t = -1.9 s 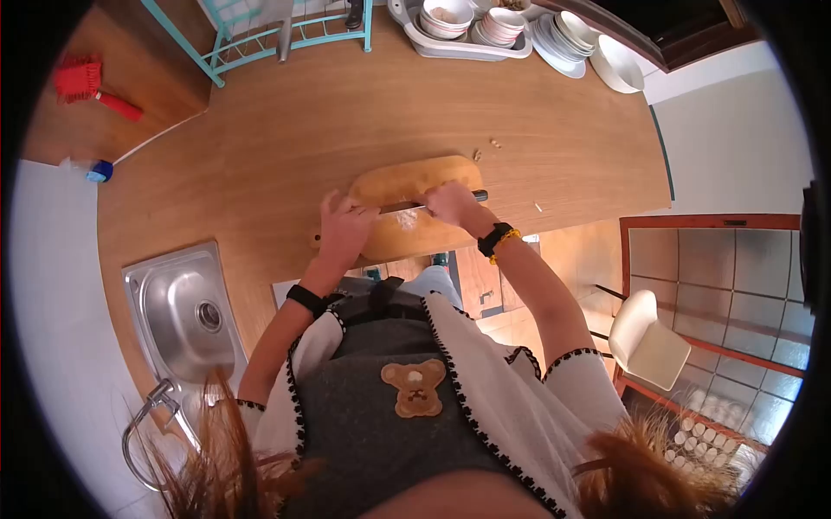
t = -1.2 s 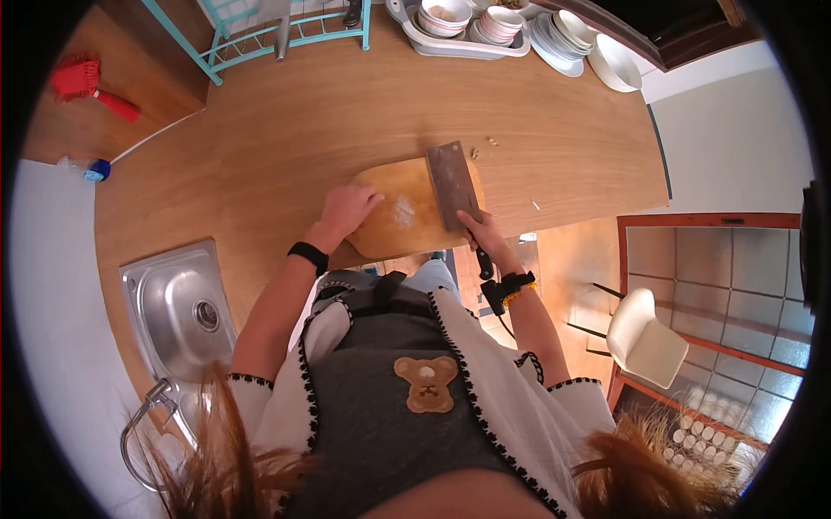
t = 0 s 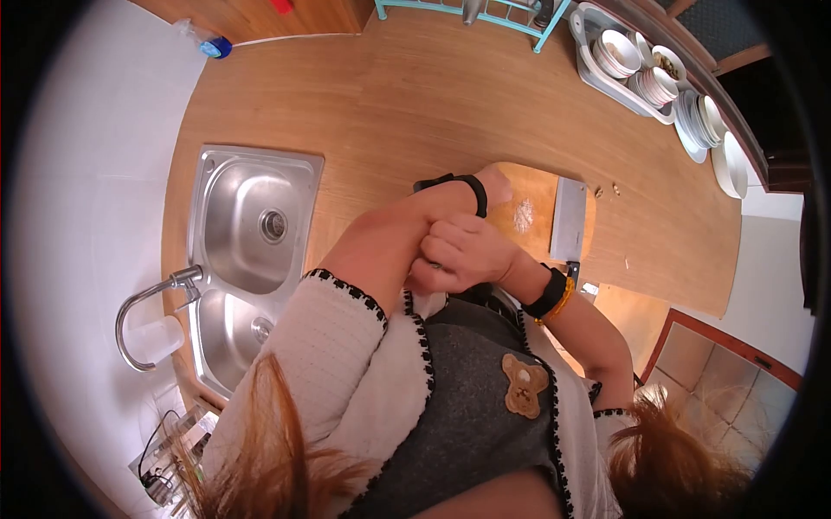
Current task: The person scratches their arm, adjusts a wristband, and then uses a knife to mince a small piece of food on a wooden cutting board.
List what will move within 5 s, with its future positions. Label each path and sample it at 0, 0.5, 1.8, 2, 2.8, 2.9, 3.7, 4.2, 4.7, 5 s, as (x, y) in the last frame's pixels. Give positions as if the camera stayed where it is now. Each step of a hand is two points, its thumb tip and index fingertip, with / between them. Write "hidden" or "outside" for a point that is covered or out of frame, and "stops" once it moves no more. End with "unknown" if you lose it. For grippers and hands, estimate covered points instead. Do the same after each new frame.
left hand: (481, 211)/(488, 200) (480, 209)/(486, 197) (503, 144)/(495, 142) (494, 142)/(488, 143) (479, 142)/(476, 145) (476, 141)/(471, 144) (470, 139)/(464, 141) (461, 138)/(455, 138) (501, 162)/(492, 163) (541, 185)/(532, 174)
right hand: (419, 270)/(426, 274) (444, 243)/(445, 241) (403, 267)/(429, 268) (403, 268)/(432, 275) (382, 256)/(413, 270) (377, 256)/(406, 268) (359, 278)/(389, 289) (371, 349)/(405, 354) (498, 345)/(491, 325) (583, 315)/(587, 295)

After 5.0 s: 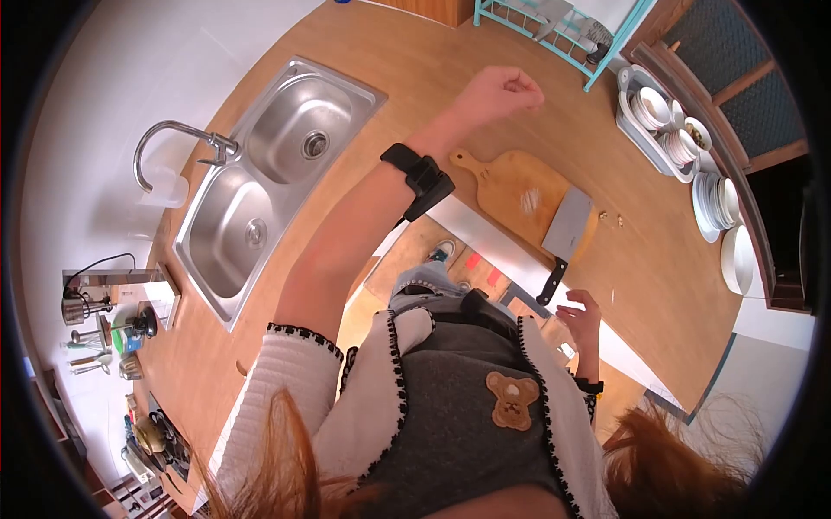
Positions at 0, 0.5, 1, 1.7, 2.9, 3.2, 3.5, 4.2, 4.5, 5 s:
cleaver with black handle: (564, 236) (564, 236) (562, 239) (570, 261) (640, 218) stops
left hand: (540, 100)/(536, 98) (520, 138)/(524, 146) (519, 148)/(520, 162) (685, 182)/(680, 193) (718, 269)/(725, 231) (711, 290)/(723, 267) (705, 317)/(703, 312) (655, 277)/(655, 282) (640, 289)/(640, 290) (631, 316)/(627, 303)
right hand: (559, 312)/(568, 294) (552, 281)/(571, 282) (548, 267)/(551, 273) (559, 278)/(559, 282) (620, 268)/(641, 283) (607, 282)/(624, 289) (603, 289)/(608, 299) (625, 287)/(645, 302) (626, 293)/(643, 311) (625, 307)/(632, 326)

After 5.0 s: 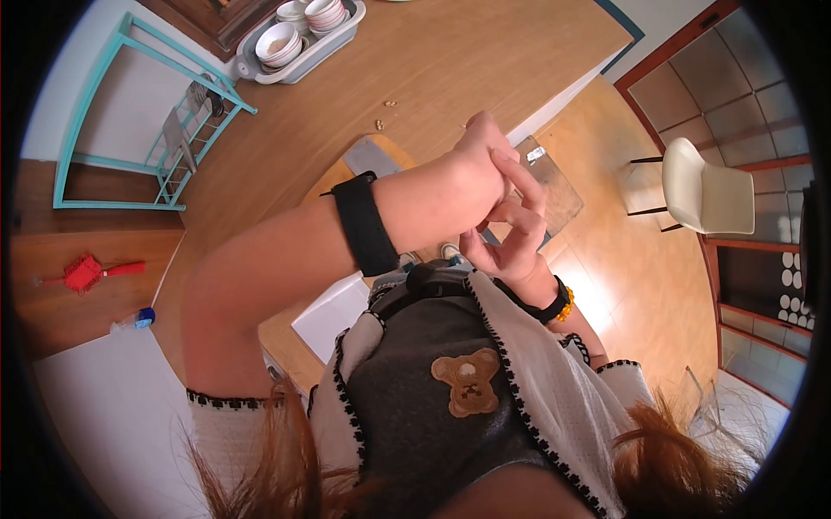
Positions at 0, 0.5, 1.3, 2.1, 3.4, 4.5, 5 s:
left hand: (487, 177)/(470, 178) (440, 204)/(434, 202) (427, 171)/(425, 174) (414, 186)/(419, 191) (379, 222)/(379, 225) (480, 260)/(457, 274) (486, 258)/(456, 273)
right hand: (462, 216)/(491, 211) (562, 161)/(557, 161) (498, 177)/(527, 201) (502, 192)/(497, 193) (447, 195)/(462, 202) (443, 275)/(450, 262) (443, 243)/(465, 240)

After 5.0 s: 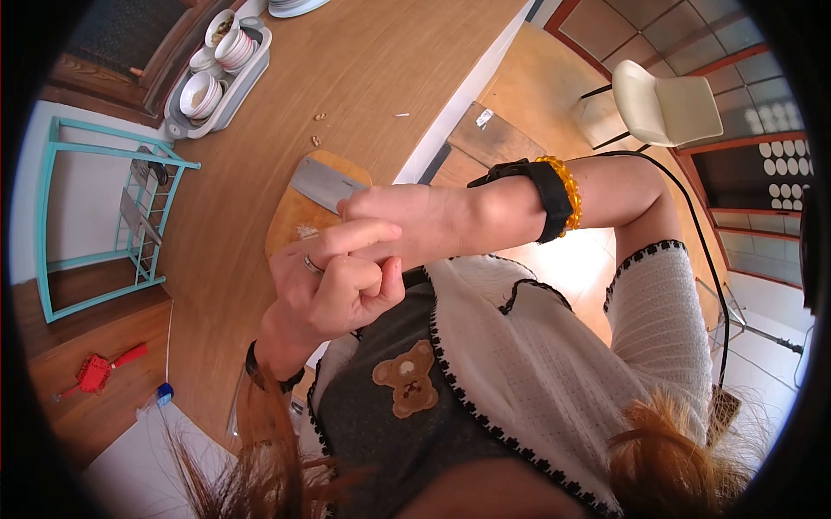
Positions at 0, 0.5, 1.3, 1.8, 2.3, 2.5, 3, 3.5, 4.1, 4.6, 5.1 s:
left hand: (393, 252)/(358, 278) (380, 293)/(351, 325) (329, 233)/(318, 242) (401, 161)/(370, 101) (354, 105)/(313, 70) (334, 93)/(302, 69) (320, 100)/(315, 92) (394, 132)/(389, 127) (400, 139)/(434, 164) (430, 197)/(434, 227) (248, 287)/(329, 305)
right hand: (362, 247)/(375, 238) (344, 274)/(362, 262) (353, 409)/(356, 401) (284, 381)/(292, 370) (257, 357)/(264, 345) (226, 249)/(232, 255) (195, 229)/(198, 229) (211, 191)/(217, 185) (273, 315)/(271, 311) (298, 401)/(293, 383) (290, 393)/(289, 380)

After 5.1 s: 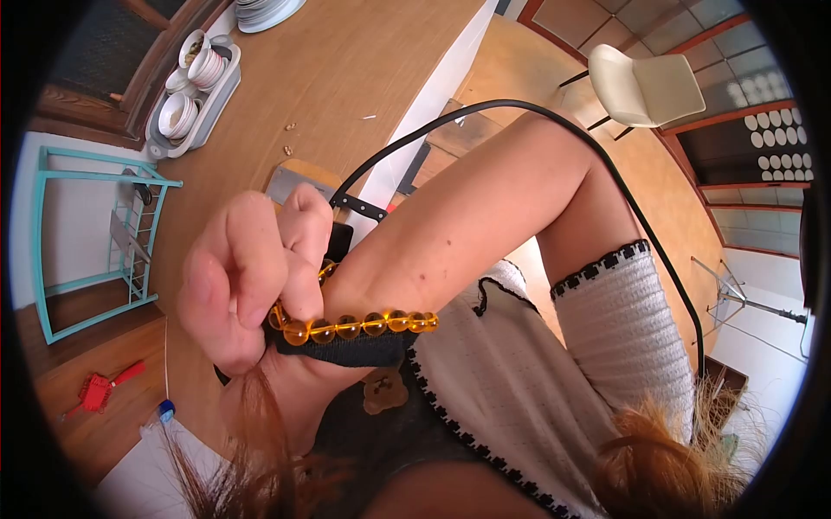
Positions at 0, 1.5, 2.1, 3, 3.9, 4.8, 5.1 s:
cleaver with black handle: (299, 189) (299, 189) (299, 189) (299, 189) (221, 236) (185, 267) (187, 268)
left hand: (161, 273)/(248, 294) (314, 162)/(326, 162) (262, 237)/(271, 245) (262, 245)/(265, 251) (254, 264)/(255, 267) (238, 203)/(233, 204) (224, 259)/(223, 258)
right hand: (266, 394)/(265, 382) (248, 412)/(249, 404) (237, 189)/(258, 187) (437, 157)/(440, 151) (326, 223)/(330, 218) (300, 249)/(298, 243) (300, 250)/(305, 246)

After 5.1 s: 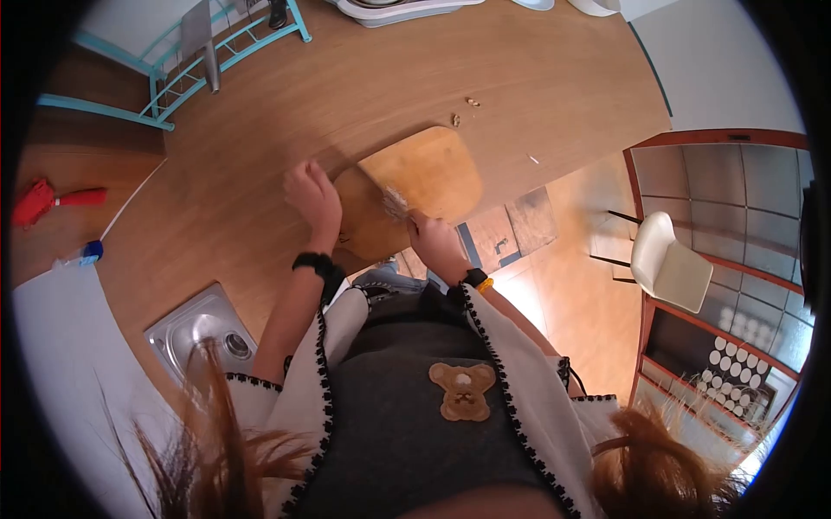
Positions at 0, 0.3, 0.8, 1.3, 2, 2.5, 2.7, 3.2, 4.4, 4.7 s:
left hand: (319, 165)/(316, 163) (347, 200)/(342, 203) (347, 211)/(339, 212) stops

